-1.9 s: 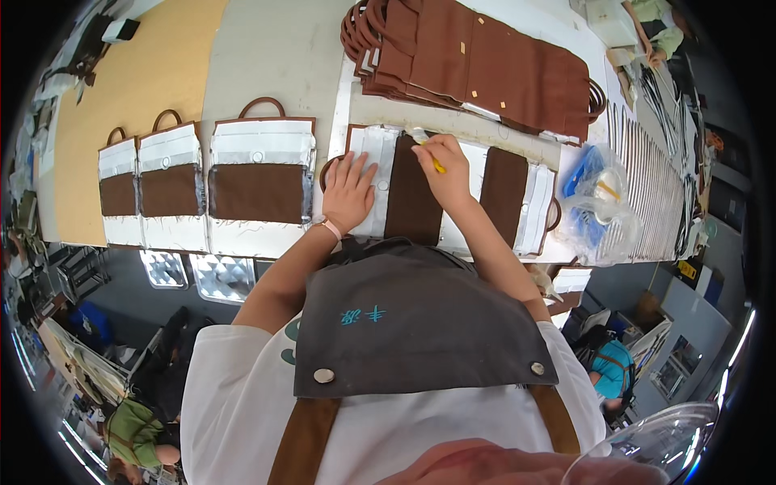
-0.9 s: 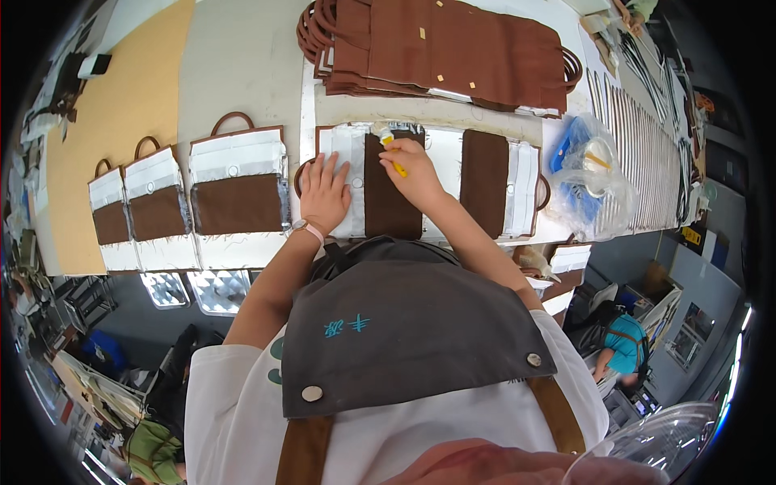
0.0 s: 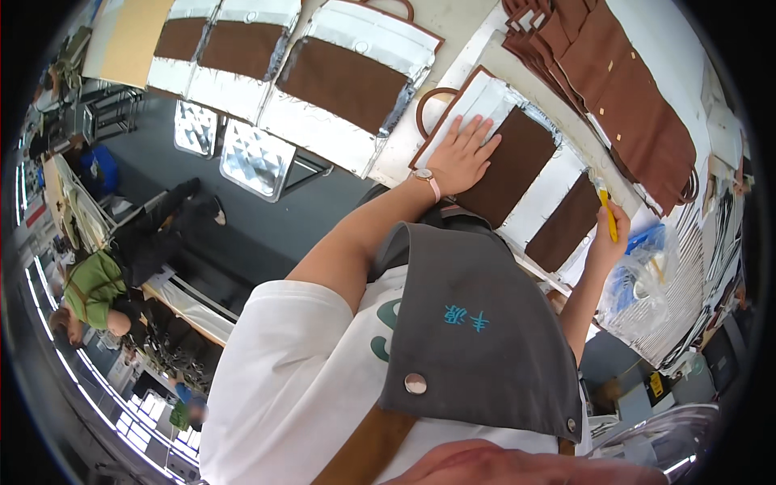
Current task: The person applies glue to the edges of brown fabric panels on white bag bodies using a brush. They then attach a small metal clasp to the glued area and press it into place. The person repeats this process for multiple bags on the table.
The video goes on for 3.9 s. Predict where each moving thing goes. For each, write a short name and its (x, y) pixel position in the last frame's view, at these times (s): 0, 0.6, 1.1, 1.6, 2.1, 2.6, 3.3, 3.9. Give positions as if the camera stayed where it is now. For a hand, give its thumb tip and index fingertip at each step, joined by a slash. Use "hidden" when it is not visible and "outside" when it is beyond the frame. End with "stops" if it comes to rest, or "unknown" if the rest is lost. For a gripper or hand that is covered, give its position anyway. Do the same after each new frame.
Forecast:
yellow-handled glue brush: (605, 204) (576, 176) (611, 211) (619, 228) (614, 238) (625, 235) (623, 223) (529, 108)
right hand: (605, 210)/(608, 206) (576, 177)/(577, 174) (607, 208)/(608, 205) (611, 223)/(615, 221) (610, 241)/(611, 231) (620, 234)/(621, 229) (619, 221)/(620, 220) (525, 112)/(526, 105)

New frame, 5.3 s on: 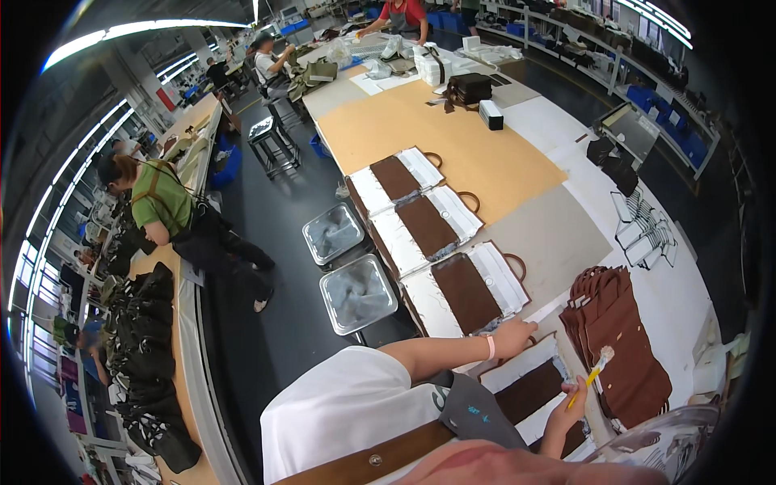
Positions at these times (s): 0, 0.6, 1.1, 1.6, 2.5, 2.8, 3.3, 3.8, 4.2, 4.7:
yellow-handled glue brush: (590, 377) (702, 346) hidden hidden outside outside outside (590, 462) (591, 463) (588, 454)
brown and white bag body with handles: (543, 410) (587, 414) (629, 352) (585, 403) (535, 420) (539, 421) stops
left hand: (526, 341)/(531, 332) (555, 330)/(566, 319) (522, 345)/(534, 330) (513, 323)/(520, 317) (493, 324)/(498, 319) (493, 324)/(500, 320) (494, 322)/(500, 318) (513, 350)/(527, 340) (513, 364)/(529, 354) (513, 365)/(530, 354)
right hand: (571, 387)/(577, 376) (673, 366)/(682, 352) unknown

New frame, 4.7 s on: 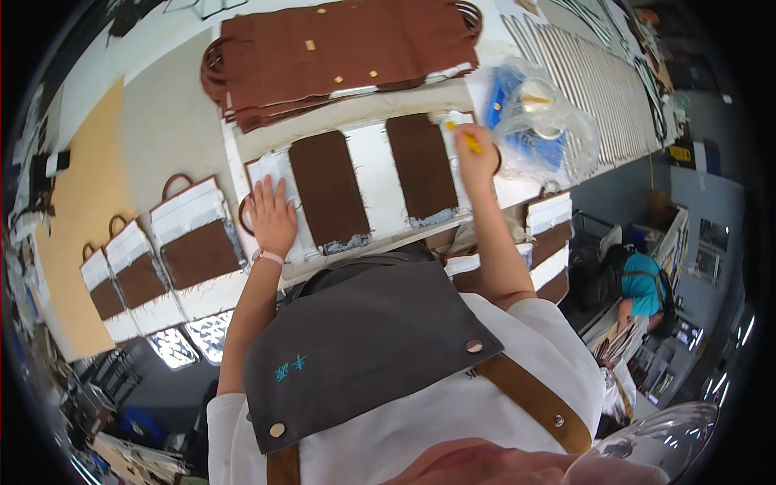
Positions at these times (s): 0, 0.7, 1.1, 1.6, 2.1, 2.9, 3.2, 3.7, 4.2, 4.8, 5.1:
yellow-handled glue brush: (458, 132) (276, 152) (275, 161) (294, 158) (325, 147) (400, 136) (374, 134) (424, 119) (432, 115) (459, 119) (460, 120)
right hand: (455, 132)/(458, 132) (275, 155)/(277, 147) (275, 167)/(272, 162) (296, 164)/(293, 161) (331, 152)/(325, 150) (396, 145)/(388, 140) (375, 139)/(370, 134) (416, 122)/(415, 118) (434, 119)/(431, 114) (455, 120)/(453, 115) (458, 123)/(457, 118)

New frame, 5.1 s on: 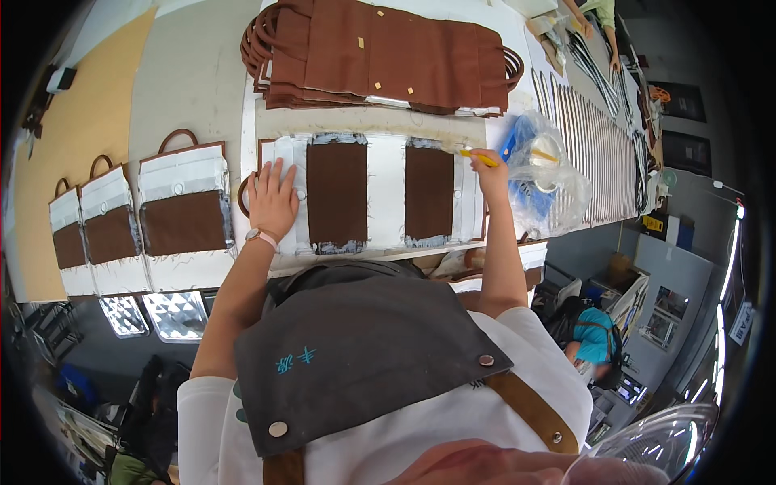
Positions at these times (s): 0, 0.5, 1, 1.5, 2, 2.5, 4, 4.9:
yellow-handled glue brush: (473, 155) (492, 154) (488, 160) (472, 143) (459, 140) (468, 177) (451, 99) (404, 99)
brown and white bag body with handles: (386, 193) (386, 193) (386, 193) (386, 193) (386, 193) (384, 193) hidden (167, 362)
right hand: (470, 158)/(470, 153) (488, 157)/(489, 154) (483, 159)/(486, 157) (466, 142)/(472, 143) (456, 138)/(463, 139) (488, 176)/(485, 176) (486, 101)/(464, 84) (446, 95)/(411, 85)

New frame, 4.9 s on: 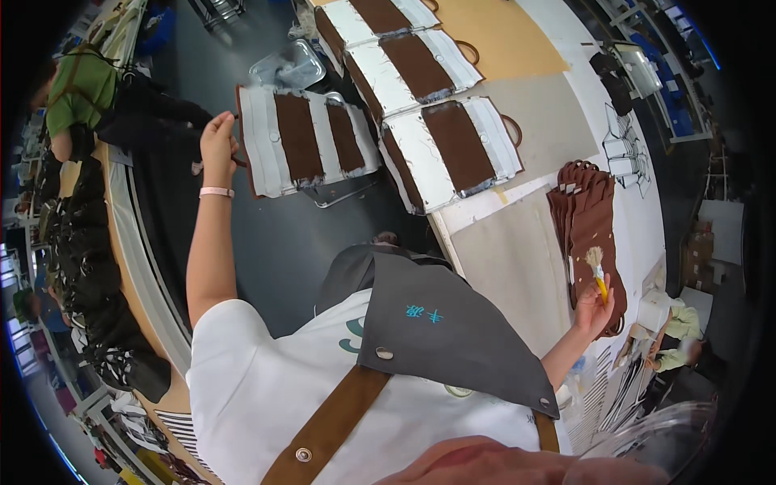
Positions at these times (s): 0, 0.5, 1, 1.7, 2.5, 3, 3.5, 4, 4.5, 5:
yellow-handled glue brush: (599, 275) (600, 263) (600, 254) (597, 262) (598, 353) (622, 337) (623, 331) (614, 331) (602, 348) (586, 369)
brown and white bag body with handles: (324, 137) (312, 150) (312, 161) (320, 156) (332, 151) stops
brown and white bag body with handles: (598, 242) (598, 242) (598, 242) (598, 242) (598, 242) (593, 258) (599, 261) (590, 257) (611, 277) (576, 317)
left hand: (230, 115)/(232, 113) (220, 149)/(222, 149) (229, 163)/(231, 164) (310, 192)/(303, 179) (467, 147)/(474, 136) (583, 177)/(587, 163) (606, 219)/(617, 221) (593, 192)/(599, 192) (586, 193)/(593, 192) (594, 171)/(592, 181)
right hand: (612, 293)/(607, 274) (614, 278)/(608, 261) (618, 268)/(609, 251) (613, 276)/(605, 261) (599, 361)/(603, 352) (616, 326)/(622, 328) (616, 324)/(621, 321) (610, 327)/(616, 324) (613, 368)/(614, 370) (601, 386)/(605, 384)

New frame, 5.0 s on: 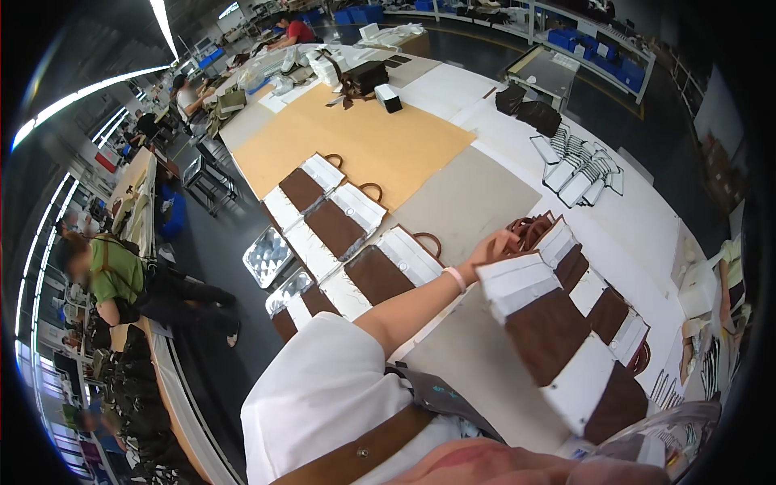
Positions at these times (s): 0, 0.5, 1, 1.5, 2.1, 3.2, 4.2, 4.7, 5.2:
yellow-handled glue brush: (622, 423) (595, 462) (596, 440) (595, 437) (591, 446) (537, 428) stops
brown and white bag body with handles: (580, 382) (495, 399) (494, 389) (497, 390) (497, 389) (487, 385) stops
left hand: (507, 233)/(518, 241) (420, 302)/(428, 301) (416, 307)/(419, 297) (417, 312)/(419, 301) (411, 323)/(404, 324) (461, 300)/(469, 290) (462, 292)/(464, 291) (460, 303)/(463, 295) (467, 298)/(466, 294)
right hand: (661, 420)/(666, 414) (591, 461)/(596, 454) (570, 457)/(574, 449) (570, 455)/(575, 445) (567, 458)/(573, 448) (563, 429)/(552, 434) stops

